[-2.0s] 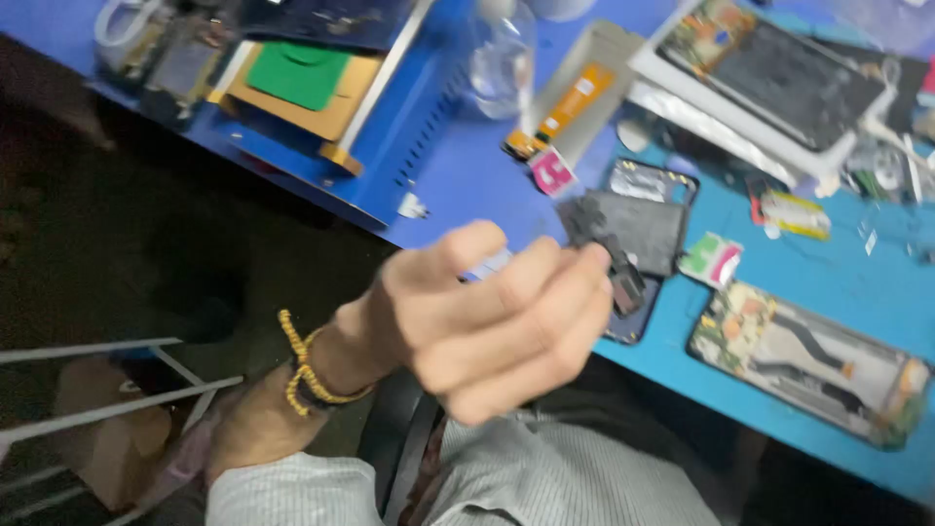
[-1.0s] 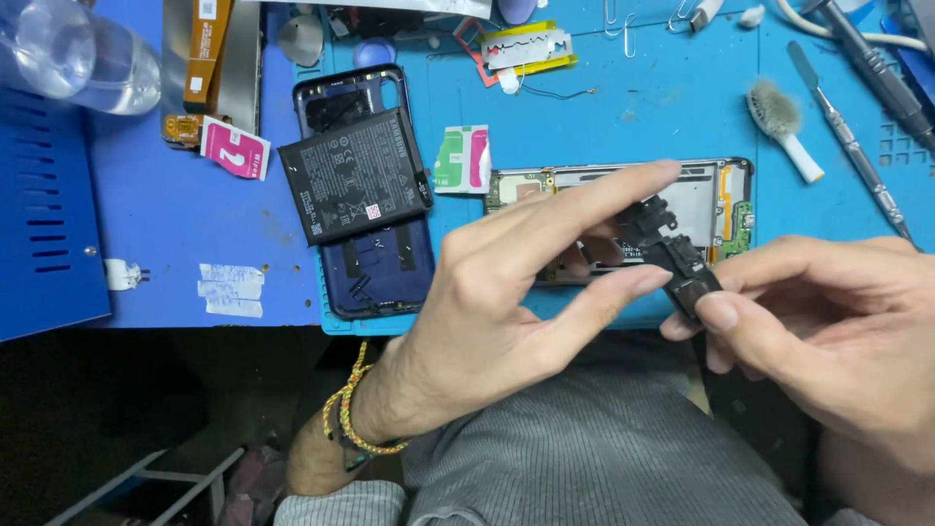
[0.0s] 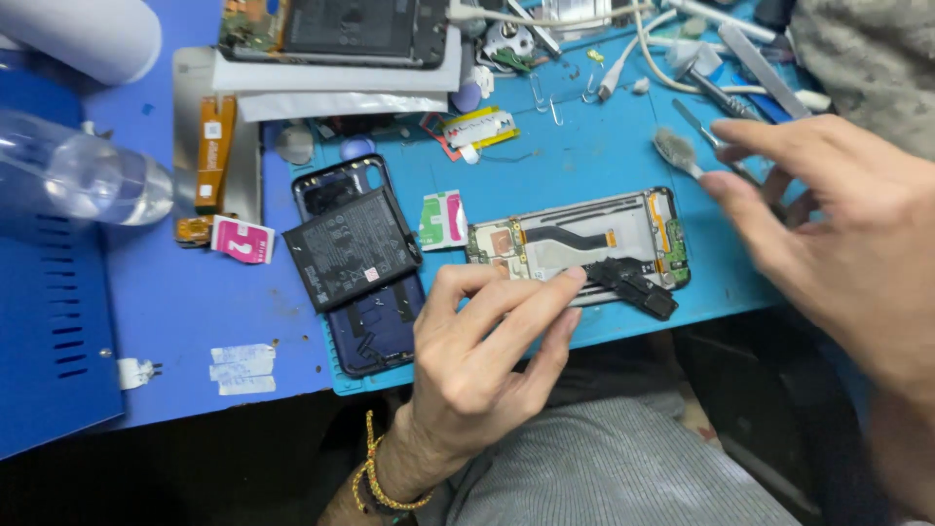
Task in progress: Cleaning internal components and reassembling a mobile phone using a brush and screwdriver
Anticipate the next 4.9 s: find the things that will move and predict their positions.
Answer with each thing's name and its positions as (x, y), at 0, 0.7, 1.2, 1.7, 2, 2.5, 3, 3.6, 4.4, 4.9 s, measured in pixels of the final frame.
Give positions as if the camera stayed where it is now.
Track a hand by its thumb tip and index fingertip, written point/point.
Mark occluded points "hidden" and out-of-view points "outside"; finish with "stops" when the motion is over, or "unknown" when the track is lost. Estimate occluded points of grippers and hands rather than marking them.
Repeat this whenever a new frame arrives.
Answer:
black phone speaker module: (631, 286) (631, 286) (631, 286) (631, 286) (631, 286) (631, 286) (631, 286) (631, 286) (631, 286) (664, 289)
small white brush: (684, 158) (453, 316) (208, 450) (164, 410) (125, 433) (87, 504) (110, 514) (232, 429) (836, 267) (732, 290)
clear spray bottle: (85, 178) (85, 178) (85, 178) (10, 155) (194, 388) (246, 442) (59, 238) (73, 231) stops
left hand: (570, 303)/(574, 274) (446, 363)/(434, 346) (180, 478)/(217, 466) (164, 432)/(178, 415) (104, 477)/(132, 453) outside outside (262, 435)/(219, 465) (669, 301)/(619, 224) (673, 286)/(664, 271)
right hand: (709, 170)/(716, 129) (438, 376)/(412, 312) outside outside outside outside outside outside (805, 263)/(810, 262) (729, 285)/(732, 258)

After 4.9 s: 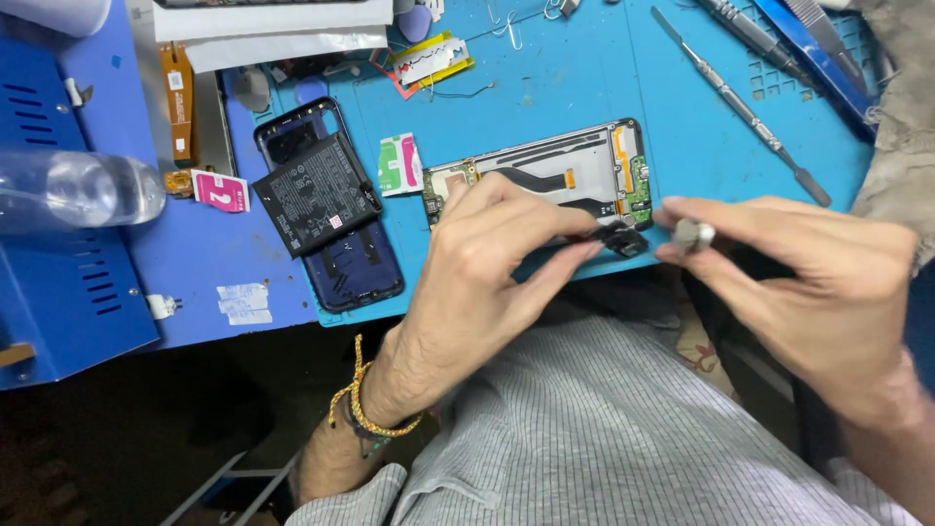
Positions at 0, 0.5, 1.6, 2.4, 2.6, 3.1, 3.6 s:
black phone speaker module: (614, 237) (616, 217) (713, 186) (704, 207) (711, 221) (734, 242) (741, 241)
small white brush: (692, 235) (642, 239) (785, 244) (787, 214) (758, 233) (788, 226) (771, 256)
left hand: (597, 243)/(590, 227) (587, 245)/(585, 243) (706, 183)/(662, 217) (686, 204)/(653, 238) (695, 228)/(666, 255) (718, 231)/(692, 253) (731, 233)/(745, 251)
right hand: (673, 236)/(677, 207) (611, 240)/(623, 217) (833, 230)/(834, 226) (852, 173)/(824, 187) (828, 195)/(796, 194) (860, 181)/(826, 183) (832, 212)/(810, 221)

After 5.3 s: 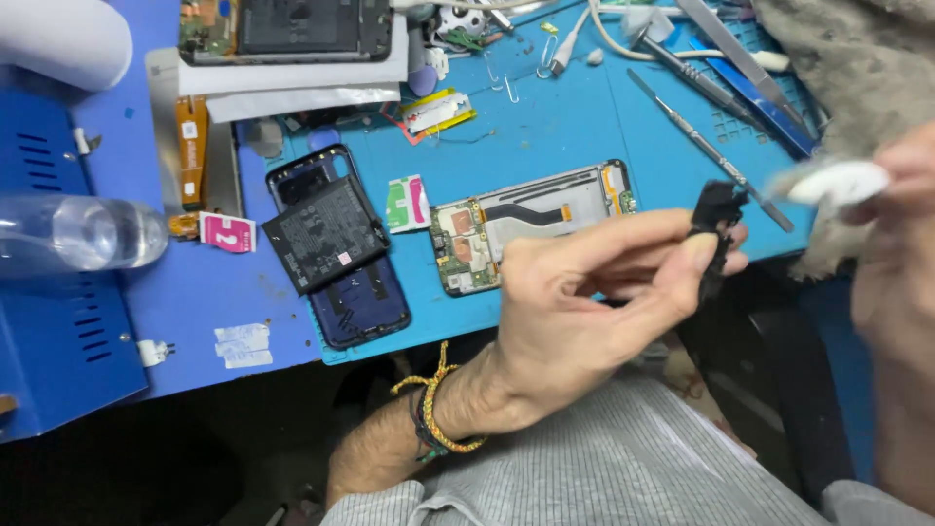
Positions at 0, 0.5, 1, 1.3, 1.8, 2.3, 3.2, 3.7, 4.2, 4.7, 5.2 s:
black phone speaker module: (716, 237) (644, 241) (604, 237) (611, 240) (613, 233) (611, 235) (614, 231) (619, 225) (638, 238) (649, 191) (604, 178)
small white brush: (833, 184) (657, 190) (631, 144) (705, 130) (741, 146) (667, 188) (629, 265) (624, 257) (647, 236) (669, 215) (815, 119)
left hand: (707, 260)/(708, 223) (637, 239)/(642, 201) (601, 250)/(606, 215) (609, 242)/(607, 229) (606, 232)/(616, 220) (604, 226)/(623, 214) (603, 223)/(619, 206) (606, 222)/(618, 207) (626, 228)/(586, 105) (633, 213)/(637, 177) (601, 198)/(614, 165)
right hand: (901, 201)/(842, 173) (713, 132)/(702, 140) (685, 117)/(674, 119) (721, 127)/(713, 139) (804, 121)/(775, 126) (698, 194)/(672, 210) (686, 197)/(665, 206) (661, 236)/(639, 232) (670, 204)/(674, 205) (696, 183)/(696, 221) (843, 133)/(823, 119)

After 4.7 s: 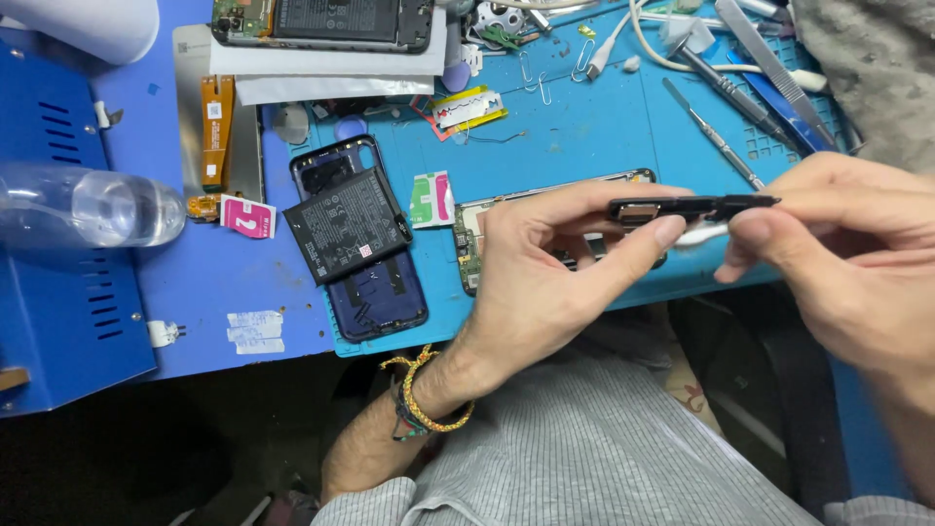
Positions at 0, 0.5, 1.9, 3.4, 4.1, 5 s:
black phone speaker module: (690, 209) (645, 192) (661, 218) (648, 220) (623, 204) (679, 236)
small white brush: (704, 234) (849, 148) (716, 197) (692, 217) (765, 146) (716, 169)
left hand: (676, 230)/(683, 195) (643, 212)/(655, 180) (661, 247)/(686, 188) (657, 245)/(660, 203) (628, 227)/(644, 181) (529, 207)/(532, 142)
right hand: (734, 204)/(731, 242) (877, 164)/(857, 149) (732, 185)/(730, 201) (742, 160)/(739, 169) (817, 148)/(809, 137) (734, 210)/(735, 185)

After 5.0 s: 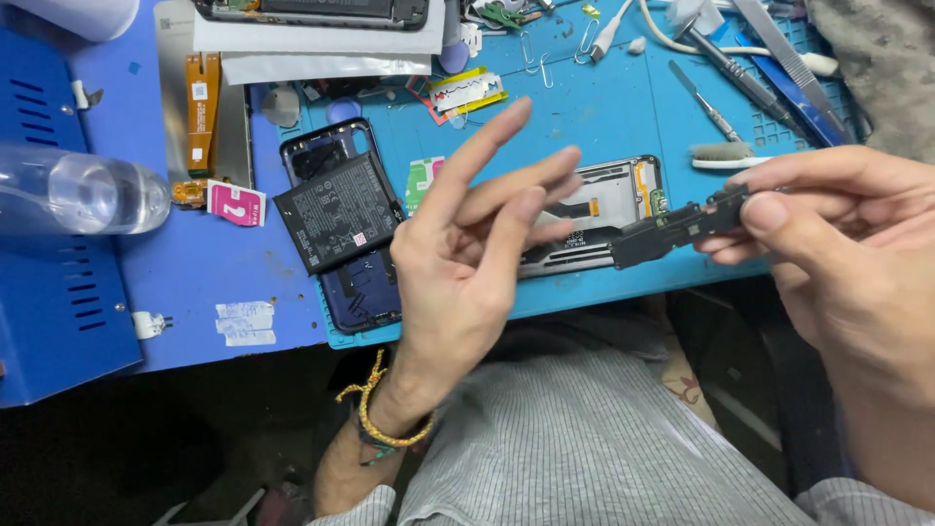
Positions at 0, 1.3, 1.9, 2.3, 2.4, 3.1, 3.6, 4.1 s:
black phone speaker module: (687, 226) (653, 206) (652, 223) (655, 228) (654, 219) (623, 225) (610, 230) (621, 230)
small white brush: (728, 158) (732, 183) (713, 185) (710, 187) (661, 244) (746, 138) (665, 204) (664, 210)
left hand: (535, 193)/(539, 124) (638, 219)/(667, 170) (633, 236)/(668, 195) (628, 233)/(666, 194) (630, 232)/(668, 193) (645, 235)/(660, 185) (635, 232)/(655, 175) (625, 248)/(659, 181)
right hand: (745, 201)/(746, 174) (762, 176)/(771, 167) (746, 172)/(735, 181) (735, 174)/(734, 183) (733, 178)/(721, 189) (790, 142)/(774, 138) (708, 175)/(697, 180) (670, 212)/(672, 203)

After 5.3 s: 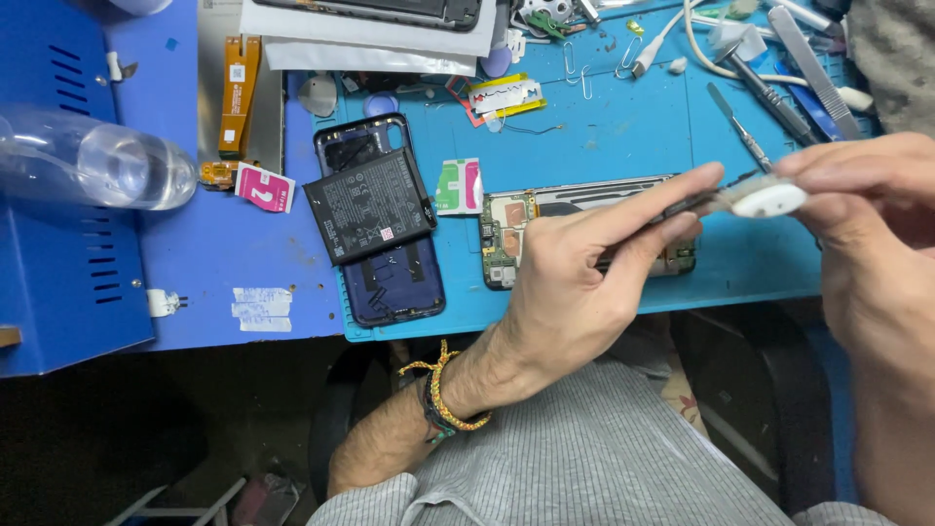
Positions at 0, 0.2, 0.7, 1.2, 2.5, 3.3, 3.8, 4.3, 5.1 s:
black phone speaker module: (678, 210) (696, 215) (700, 213) (686, 203) (692, 226) (693, 216) (683, 217) (680, 200) (649, 206)
small white brush: (767, 199) (745, 212) (670, 241) (818, 203) (735, 205) (718, 217) (743, 183) (822, 180) (791, 185)
left hand: (685, 221)/(714, 174) (668, 223)/(717, 179) (670, 232)/(715, 184) (675, 215)/(659, 186) (672, 231)/(657, 240) (680, 232)/(656, 241) (670, 227)/(648, 233) (677, 218)/(630, 218) (671, 218)/(663, 191)
right hand: (815, 192)/(815, 187) (773, 207)/(779, 207) (740, 192)/(752, 206) (866, 198)/(853, 189) (737, 200)/(747, 207) (753, 189)/(762, 189) (746, 178)/(750, 187) (871, 175)/(856, 177) (850, 181)/(840, 177)

